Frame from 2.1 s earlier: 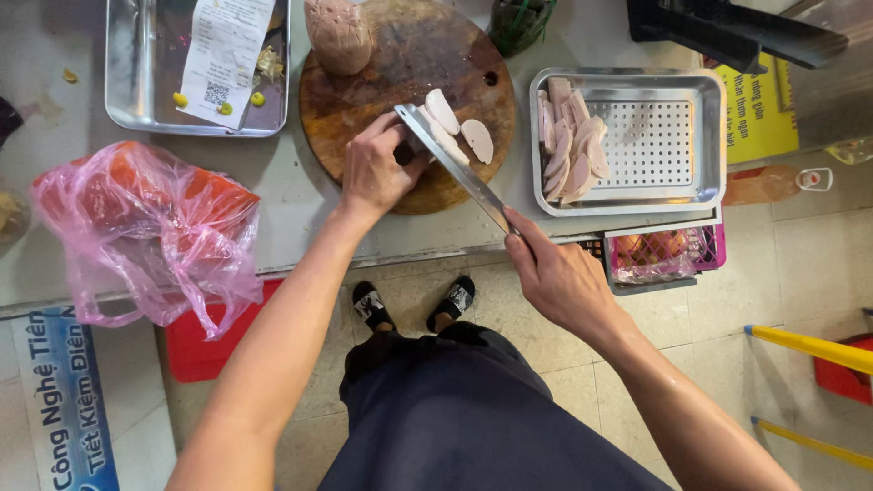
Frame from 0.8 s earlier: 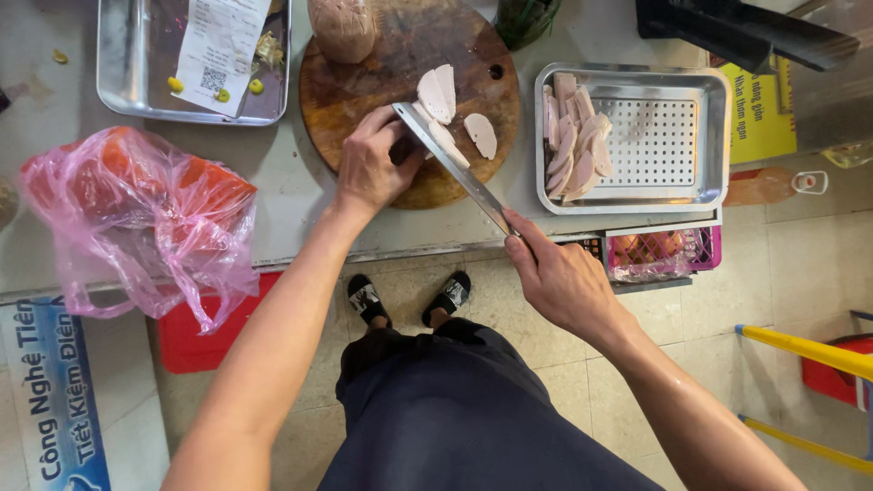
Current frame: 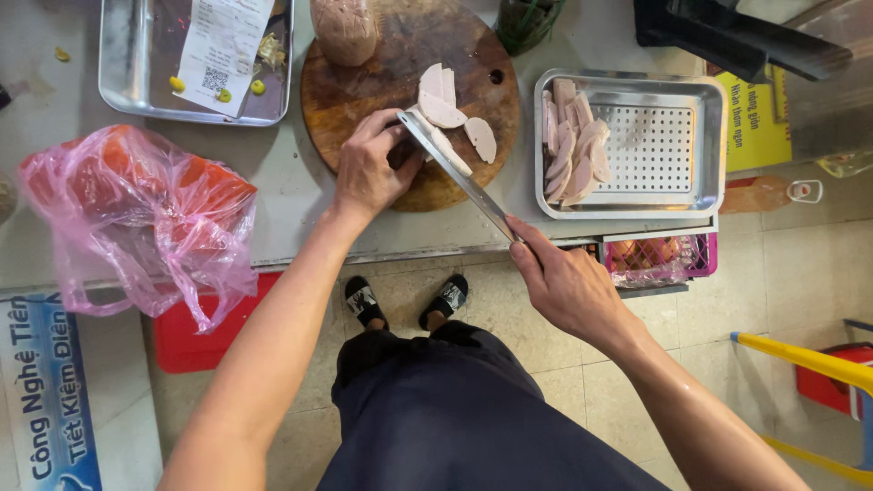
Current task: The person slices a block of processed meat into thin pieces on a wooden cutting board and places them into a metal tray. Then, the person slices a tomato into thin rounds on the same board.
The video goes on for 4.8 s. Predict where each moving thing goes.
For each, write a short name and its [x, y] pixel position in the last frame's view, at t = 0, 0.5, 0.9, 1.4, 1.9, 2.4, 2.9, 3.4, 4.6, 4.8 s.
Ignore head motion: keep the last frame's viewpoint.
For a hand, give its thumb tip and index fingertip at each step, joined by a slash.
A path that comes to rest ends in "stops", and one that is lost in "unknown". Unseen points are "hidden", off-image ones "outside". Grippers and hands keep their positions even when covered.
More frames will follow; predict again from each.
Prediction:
steel cleaver with wooden handle: [468, 185] [450, 162] [471, 190] [455, 175] [439, 149] [463, 186] [430, 144] [446, 165] [481, 165] [481, 169]
pale pork sausage slices: [436, 123] [432, 119] [435, 124] [435, 123] [437, 121] [441, 122] [438, 117] [442, 124] [448, 97] [457, 96]
left hand: [423, 152]/[417, 125] [421, 154]/[414, 125] [422, 155]/[413, 129] [419, 154]/[410, 128] [420, 159]/[413, 132] [417, 153]/[410, 126] [417, 158]/[408, 133] [414, 151]/[406, 130] [431, 120]/[432, 110] [444, 107]/[444, 105]
right hand: [517, 249]/[515, 217] [501, 224]/[497, 193] [523, 251]/[517, 219] [508, 238]/[503, 208] [486, 201]/[480, 175] [507, 244]/[503, 213] [479, 197]/[470, 175] [502, 225]/[490, 202] [501, 218]/[509, 179] [496, 228]/[505, 184]

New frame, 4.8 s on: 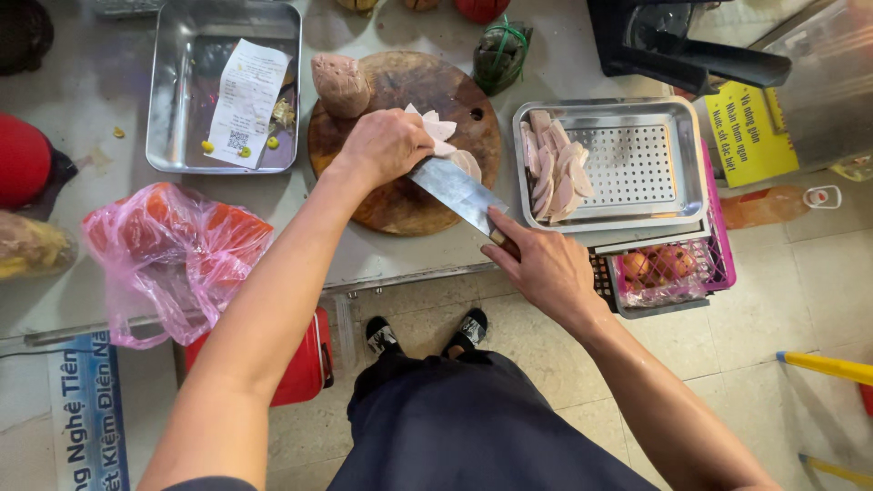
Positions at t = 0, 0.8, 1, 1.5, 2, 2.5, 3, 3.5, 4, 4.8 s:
steel cleaver with wooden handle: [465, 198] [483, 199] [466, 200] [528, 228] [630, 216] [605, 204] [553, 169] [486, 177] [454, 147] [446, 151]
pale pork sausage slices: [436, 138] [453, 136] [428, 133] [521, 139] [554, 167] [555, 166] [559, 150] stops
pepper-speckled processed meat block: [340, 85] [340, 85] [340, 85] [340, 85] [340, 85] [340, 85] [340, 85] [356, 85] [415, 139] [413, 140]
left hand: [431, 150]/[431, 148] [472, 139]/[464, 114] [445, 139]/[430, 113] [527, 140]/[522, 114] [580, 154]/[577, 113] [567, 162]/[554, 118] [426, 109]/[381, 66] [387, 97]/[341, 57] [439, 167]/[406, 105] [433, 161]/[412, 111]
right hand: [484, 249]/[489, 210] [502, 234]/[494, 249] [491, 237]/[487, 254] [549, 254]/[538, 266] [651, 259]/[632, 268] [611, 256]/[616, 232] [568, 237]/[573, 209] [503, 235]/[502, 211] [474, 207]/[476, 184] [463, 203]/[467, 188]

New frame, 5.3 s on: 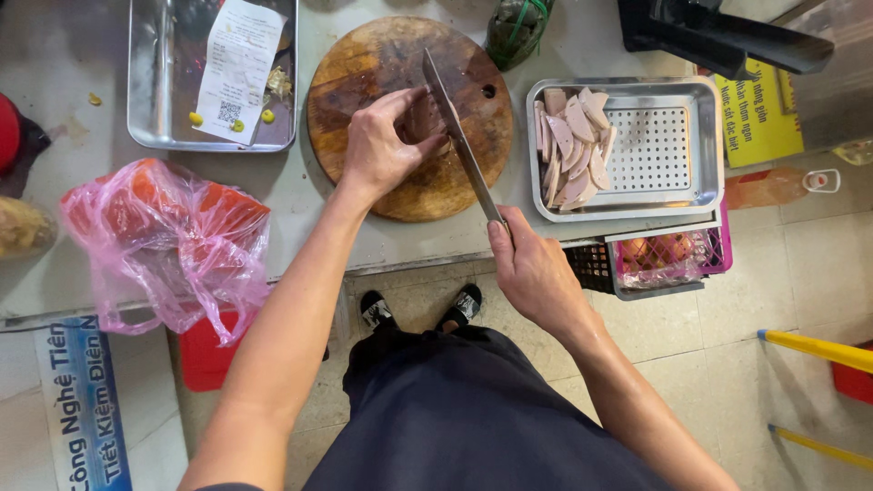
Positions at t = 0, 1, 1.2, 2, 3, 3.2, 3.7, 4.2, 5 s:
steel cleaver with wooden handle: [469, 166] [457, 106] [464, 128] [468, 115] [440, 127] [453, 157] [435, 139] [427, 119] [438, 92]
pepper-speckled processed meat block: [423, 120] [420, 111] [429, 129] [429, 129] [404, 121] [405, 120] [405, 121] [401, 124] [426, 119]
rounded end piece of speckled meat: hidden [458, 82] [455, 97] [459, 64] stops
thick rectangular slab of speckled meat: hidden hidden hidden hidden hidden hidden [424, 98] [424, 98] [418, 57]
left hand: [442, 141]/[424, 88] [446, 132]/[417, 87] [457, 108]/[454, 84] [497, 41]/[502, 25] [422, 136]/[412, 101] [422, 136]/[411, 100] [420, 143]/[407, 105] [421, 138]/[408, 108] [422, 53]/[421, 39]
right hand: [494, 229]/[497, 217] [481, 157]/[482, 148] [476, 166]/[485, 140] [481, 156]/[485, 143] [464, 185]/[465, 162] [478, 212]/[479, 191] [463, 196]/[469, 187] [456, 171]/[463, 175] [447, 120]/[450, 96]

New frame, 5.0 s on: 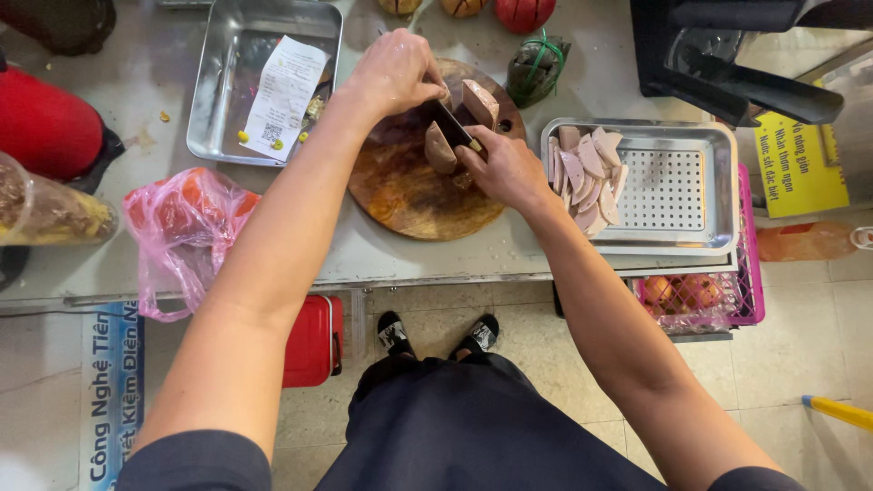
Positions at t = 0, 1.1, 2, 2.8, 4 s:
steel cleaver with wooden handle: [452, 125] [455, 136] [430, 198] [431, 200] [418, 181]
pepper-speckled processed meat block: [439, 149] [360, 144] [405, 175] stops
thick rectangular slab of speckled meat: [436, 95] [430, 79] stops
left hand: [439, 92]/[439, 80] [380, 166]/[353, 122] [416, 191]/[408, 165] [414, 195]/[405, 171] [409, 197]/[400, 174]
right hand: [458, 150]/[463, 129] [473, 189]/[470, 174] [460, 254]/[470, 225] [463, 253]/[472, 223] [451, 227]/[455, 204]

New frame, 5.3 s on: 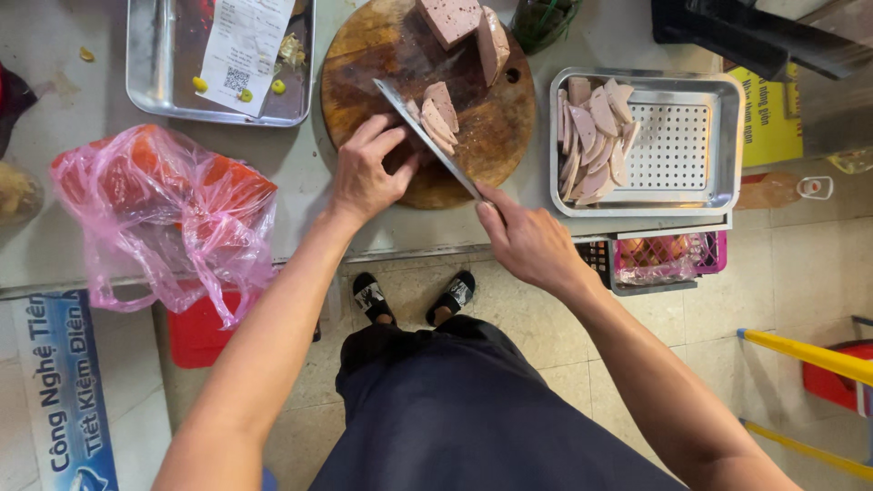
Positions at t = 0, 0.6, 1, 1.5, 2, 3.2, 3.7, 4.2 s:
steel cleaver with wooden handle: [441, 151] [457, 178] [454, 190] [427, 147] [458, 190] [448, 175] [446, 154] [452, 175]
right hand: [479, 205]/[478, 180] [495, 234]/[492, 203] [500, 247]/[497, 215] [474, 206]/[473, 182] [510, 248]/[503, 217] [493, 226]/[483, 200] [498, 210]/[487, 188] [498, 225]/[487, 202]

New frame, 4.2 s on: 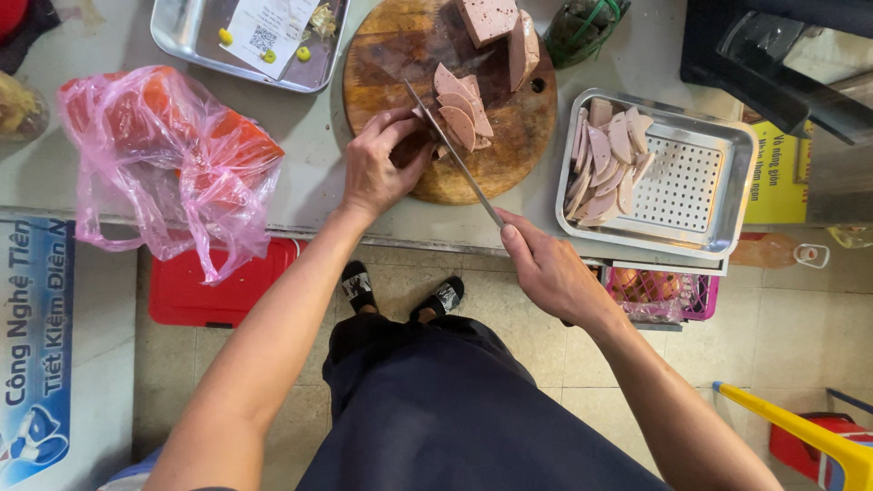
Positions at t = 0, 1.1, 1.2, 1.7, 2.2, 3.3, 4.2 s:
steel cleaver with wooden handle: [465, 170] [492, 124] [497, 148] [472, 181] [505, 144] [472, 158] [477, 174]
pepper-speckled processed meat block: [446, 124] [475, 85] [476, 87] [490, 117] [493, 82] [502, 71] [502, 71]
rounded end piece of speckled meat: [524, 49] [524, 49] [524, 49] [524, 49] outside [443, 114] [441, 121]
left hand: [429, 147]/[420, 124] [458, 92]/[459, 70] [468, 107]/[476, 98] [520, 79]/[484, 65] outside [448, 135]/[448, 102] [442, 139]/[437, 109]
right hand: [504, 227]/[495, 204] [516, 192]/[526, 158] [510, 201]/[524, 166] [505, 230]/[497, 204] [539, 199]/[528, 214] [502, 226]/[510, 193] [516, 245]/[519, 216]

